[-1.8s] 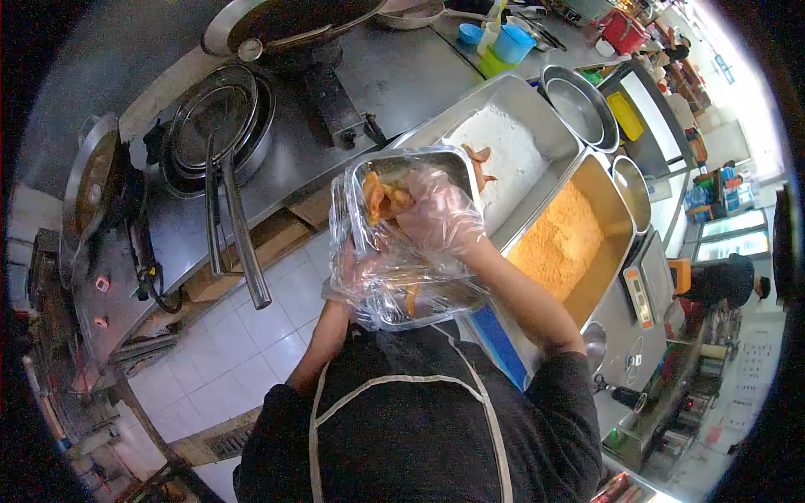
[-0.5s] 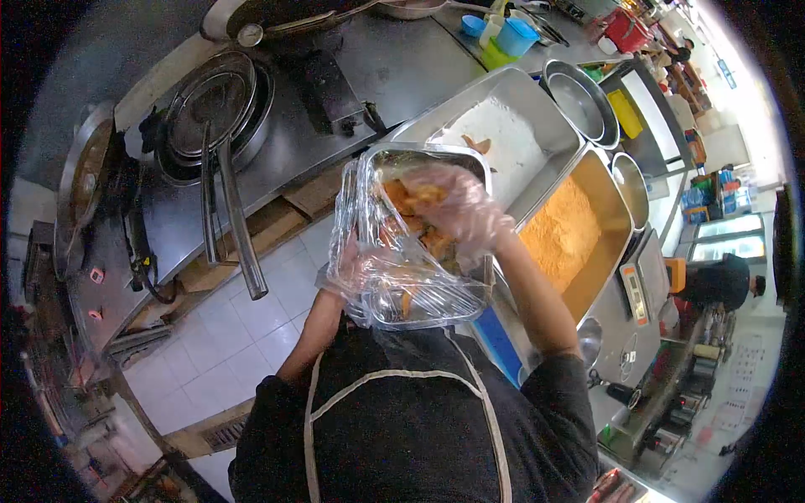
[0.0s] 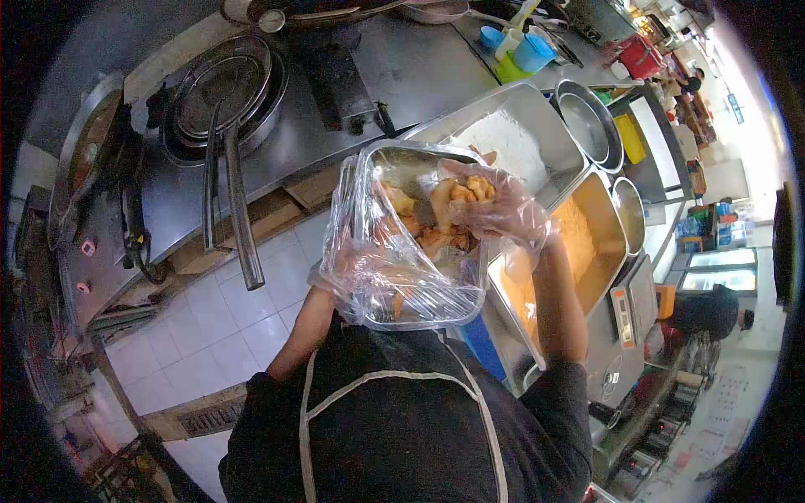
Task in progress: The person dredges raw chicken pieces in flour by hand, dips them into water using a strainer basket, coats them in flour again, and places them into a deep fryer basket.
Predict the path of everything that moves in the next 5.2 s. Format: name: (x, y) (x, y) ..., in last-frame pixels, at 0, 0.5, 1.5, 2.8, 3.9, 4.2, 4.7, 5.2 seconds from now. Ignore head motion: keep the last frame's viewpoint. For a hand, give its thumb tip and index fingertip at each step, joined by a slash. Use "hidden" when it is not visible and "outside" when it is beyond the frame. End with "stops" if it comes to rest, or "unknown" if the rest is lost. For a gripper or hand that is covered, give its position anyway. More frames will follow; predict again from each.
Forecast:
steel tray of raw chicken: hidden hidden hidden outside (593, 499) outside outside hidden
clear plastic wrap: hidden hidden (393, 329) outside (592, 499) outside hidden hidden
handful of raw chicken pieces: (465, 192) (444, 194) (479, 165) stops
right hand: (461, 215)/(450, 180) (435, 200)/(442, 178) (427, 376)/(431, 356) outside outside outside outside outside

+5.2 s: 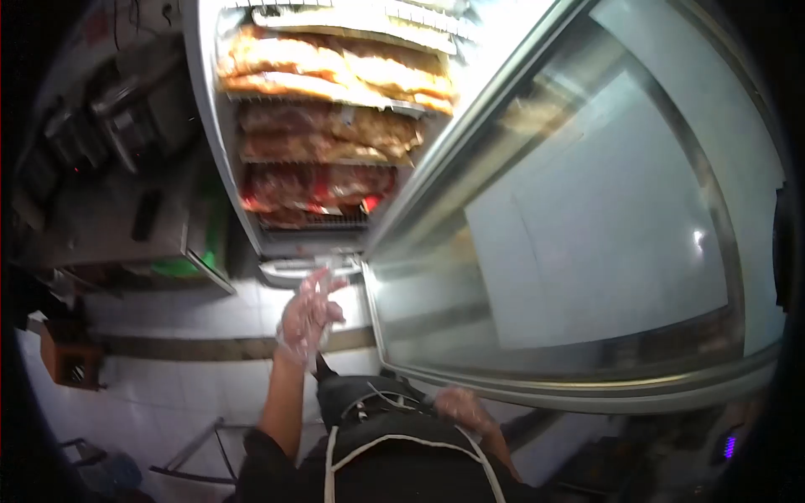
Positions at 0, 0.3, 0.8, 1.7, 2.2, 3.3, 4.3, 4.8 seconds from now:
glass refrigerator door: (579, 226) (595, 242) outside hidden hidden hidden hidden hidden
left hand: (311, 290)/(324, 270) (423, 316)/(431, 293) outside outside outside unknown
right hand: (444, 402)/(443, 397) (506, 404)/(505, 402) (481, 482)/(456, 460) outside unknown

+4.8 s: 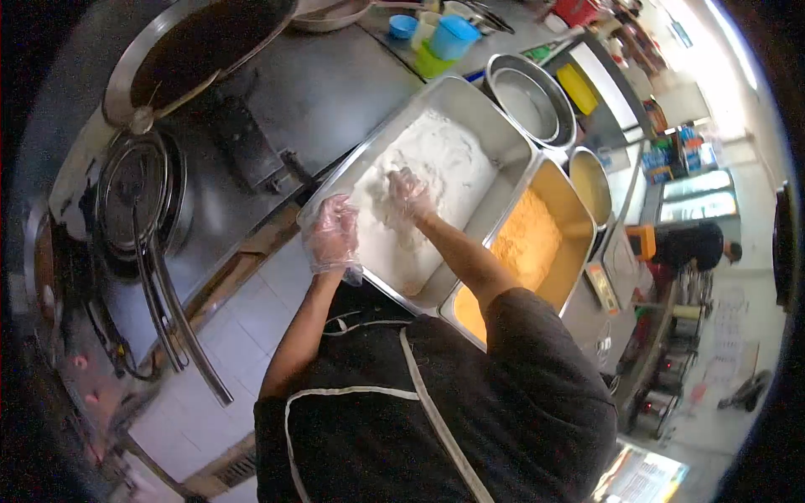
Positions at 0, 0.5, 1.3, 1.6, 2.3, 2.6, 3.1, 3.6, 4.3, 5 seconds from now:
handful of raw chicken pieces: (401, 192) (415, 180) (420, 191) (426, 207) (397, 195) (421, 171) (400, 184) (409, 161) (405, 166) (424, 173)
right hand: (389, 198)/(397, 173) (410, 173)/(406, 160) (408, 194)/(406, 184) (442, 192)/(426, 182) (393, 199)/(396, 179) (421, 180)/(421, 164) (393, 206)/(402, 165) (392, 166)/(412, 137) (392, 170)/(393, 150) (422, 174)/(421, 173)

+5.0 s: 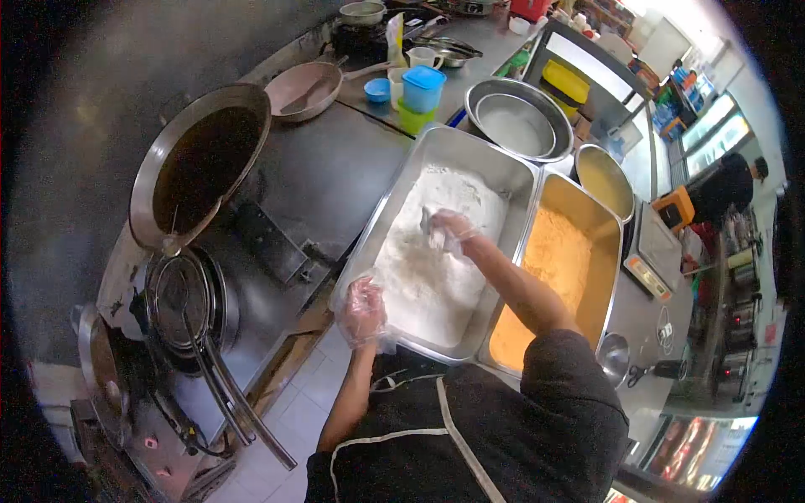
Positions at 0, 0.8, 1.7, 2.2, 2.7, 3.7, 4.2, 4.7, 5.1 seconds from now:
handful of raw chicken pieces: (435, 231) (526, 134) (508, 135) (508, 135) (508, 135) (508, 135) (503, 136) (522, 121) (521, 127)
round mesh strainer basket: (513, 124) (513, 124) (513, 124) (513, 124) (513, 124) (513, 124) (510, 123) (529, 104) (544, 113)
left hand: (372, 288)/(369, 281) (373, 289)/(365, 283) (370, 292)/(367, 285) (368, 295)/(365, 287) (372, 292)/(370, 285) (378, 285)/(369, 283) (379, 285)/(366, 285) (369, 301)/(359, 290) (349, 298)/(349, 297)
right hand: (432, 234)/(432, 233) (515, 127)/(521, 130) (425, 288)/(425, 279) (438, 267)/(433, 256) (453, 213)/(445, 208) (519, 134)/(522, 139) (539, 145)/(543, 150) (561, 126)/(567, 123) (563, 130)/(562, 134)

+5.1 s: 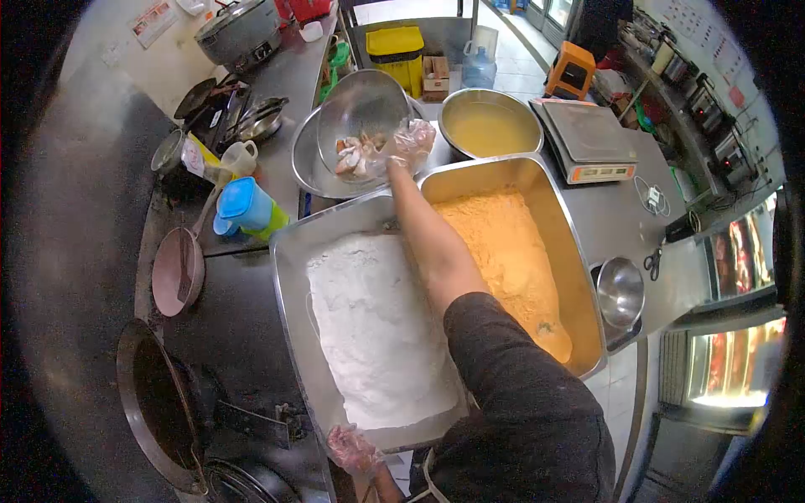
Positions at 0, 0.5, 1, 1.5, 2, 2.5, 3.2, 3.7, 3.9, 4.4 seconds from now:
handful of raw chicken pieces: (360, 155) (341, 175) (381, 374) (387, 384) (387, 384) (387, 384) (399, 394) (402, 410) (406, 408) (397, 396)
round mesh strainer basket: (366, 126) (339, 147) (335, 383) (342, 214) (353, 155) stops
left hand: (340, 432)/(341, 427) (339, 430)/(334, 422) (339, 444)/(332, 438) (341, 440)/(331, 435) (342, 431)/(336, 429) (341, 434)/(335, 429) (338, 441)/(330, 438) stops
right hand: (401, 121)/(404, 125) (421, 135)/(422, 131) (410, 372)/(388, 349) (429, 201)/(426, 193) (388, 152)/(395, 144) (343, 312)/(343, 305) (377, 376)/(364, 369) (384, 387)/(379, 372) (399, 408)/(393, 393) (377, 384)/(373, 385)

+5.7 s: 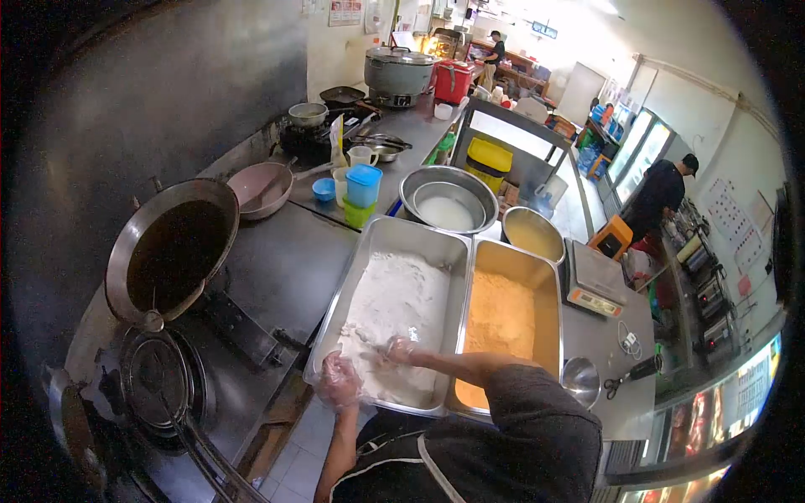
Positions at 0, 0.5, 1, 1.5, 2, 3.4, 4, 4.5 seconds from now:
handful of raw chicken pieces: (380, 352) (367, 347) (377, 337) (381, 355) (372, 340) (375, 313) (386, 322) (389, 361)
right hand: (377, 356)/(387, 356) (368, 368)/(351, 351) (372, 331)/(363, 325) (387, 391)/(374, 359) (370, 343)/(370, 337) (361, 314)/(369, 288) (381, 319)/(383, 321) (386, 363)/(392, 358)

